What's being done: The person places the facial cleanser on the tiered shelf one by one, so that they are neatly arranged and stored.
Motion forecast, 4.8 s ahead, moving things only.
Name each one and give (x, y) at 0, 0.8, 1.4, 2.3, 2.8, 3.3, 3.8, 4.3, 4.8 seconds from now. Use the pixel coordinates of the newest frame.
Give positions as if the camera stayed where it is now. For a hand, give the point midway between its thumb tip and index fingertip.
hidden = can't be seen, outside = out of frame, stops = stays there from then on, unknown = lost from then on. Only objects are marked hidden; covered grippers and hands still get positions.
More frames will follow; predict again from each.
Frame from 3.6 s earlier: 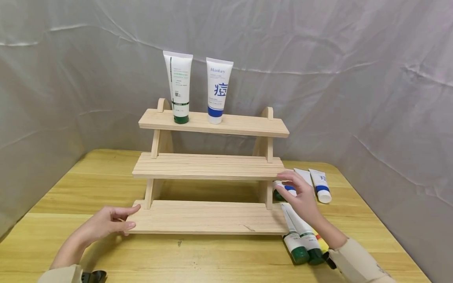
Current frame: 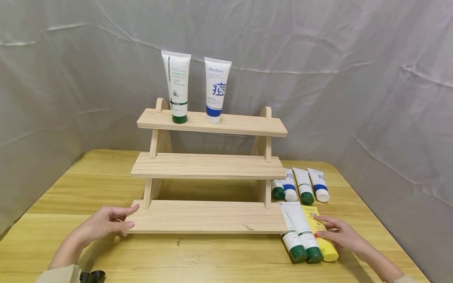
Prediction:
yellow cleanser tube: (319, 231) (322, 222) (326, 214) (305, 204) (307, 204) (309, 206) (310, 204) (312, 200) (319, 189)

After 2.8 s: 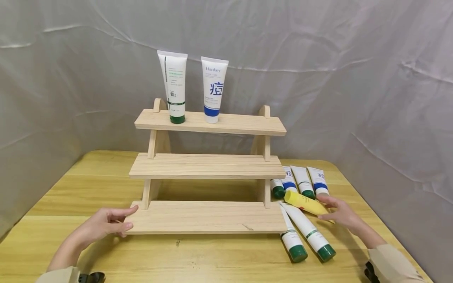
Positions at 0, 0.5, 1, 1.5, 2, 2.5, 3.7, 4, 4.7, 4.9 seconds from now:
yellow cleanser tube: (306, 204) (307, 205) (308, 203) (310, 199) (317, 187) (321, 185) (303, 182) (300, 170) (289, 143) (290, 133)
right hand: (317, 207) (319, 213) (321, 205) (325, 201) (335, 185) (339, 177) (315, 172) (309, 163) (300, 136) (299, 128)

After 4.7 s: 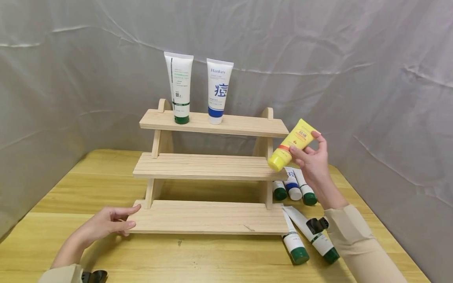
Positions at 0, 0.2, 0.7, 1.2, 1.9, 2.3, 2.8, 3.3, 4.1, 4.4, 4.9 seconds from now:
yellow cleanser tube: (292, 145) (293, 135) (286, 113) (273, 100) (255, 97) stops
right hand: (303, 138) (302, 130) (290, 109) (274, 97) (253, 98) (253, 96) (253, 105) (265, 118) (279, 146) (283, 161) (292, 181)

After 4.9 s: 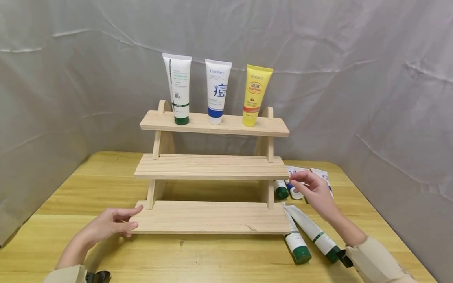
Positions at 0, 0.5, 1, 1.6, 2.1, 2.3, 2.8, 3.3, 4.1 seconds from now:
white tube with green cap: (314, 233) (314, 233) (314, 233) (314, 233) (314, 233) (315, 233) (314, 232) (322, 225) (322, 209)
right hand: (292, 180) (295, 196) (306, 212) (318, 218) (316, 223) (314, 225) (311, 226) (316, 218) (321, 200)

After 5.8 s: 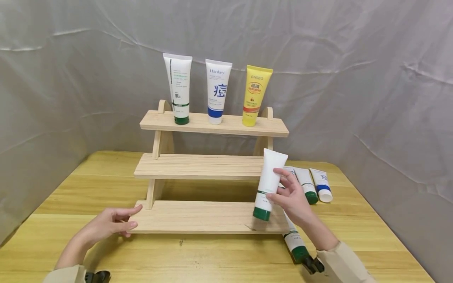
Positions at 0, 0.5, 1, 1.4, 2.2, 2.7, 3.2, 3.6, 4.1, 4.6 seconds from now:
white tube with green cap: (269, 183) (255, 172) (239, 163) (224, 148) (195, 141) (190, 138) (178, 136) stops
right hand: (271, 183) (259, 168) (243, 160) (226, 149) (195, 144) (191, 143) (179, 143) (179, 148) (189, 156) (204, 170)

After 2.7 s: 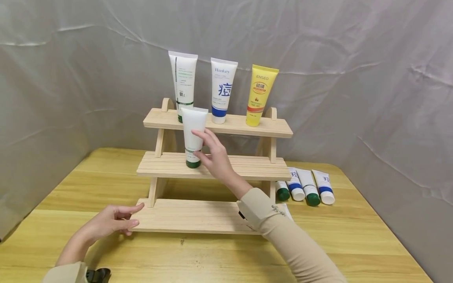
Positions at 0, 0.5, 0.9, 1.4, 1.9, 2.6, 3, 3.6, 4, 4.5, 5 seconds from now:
white tube with green cap: (193, 137) (181, 135) stops
right hand: (194, 142) (183, 142) (182, 147) (193, 155) (207, 169) (228, 185) (242, 191) (259, 194) (272, 200) (287, 209) (295, 219)

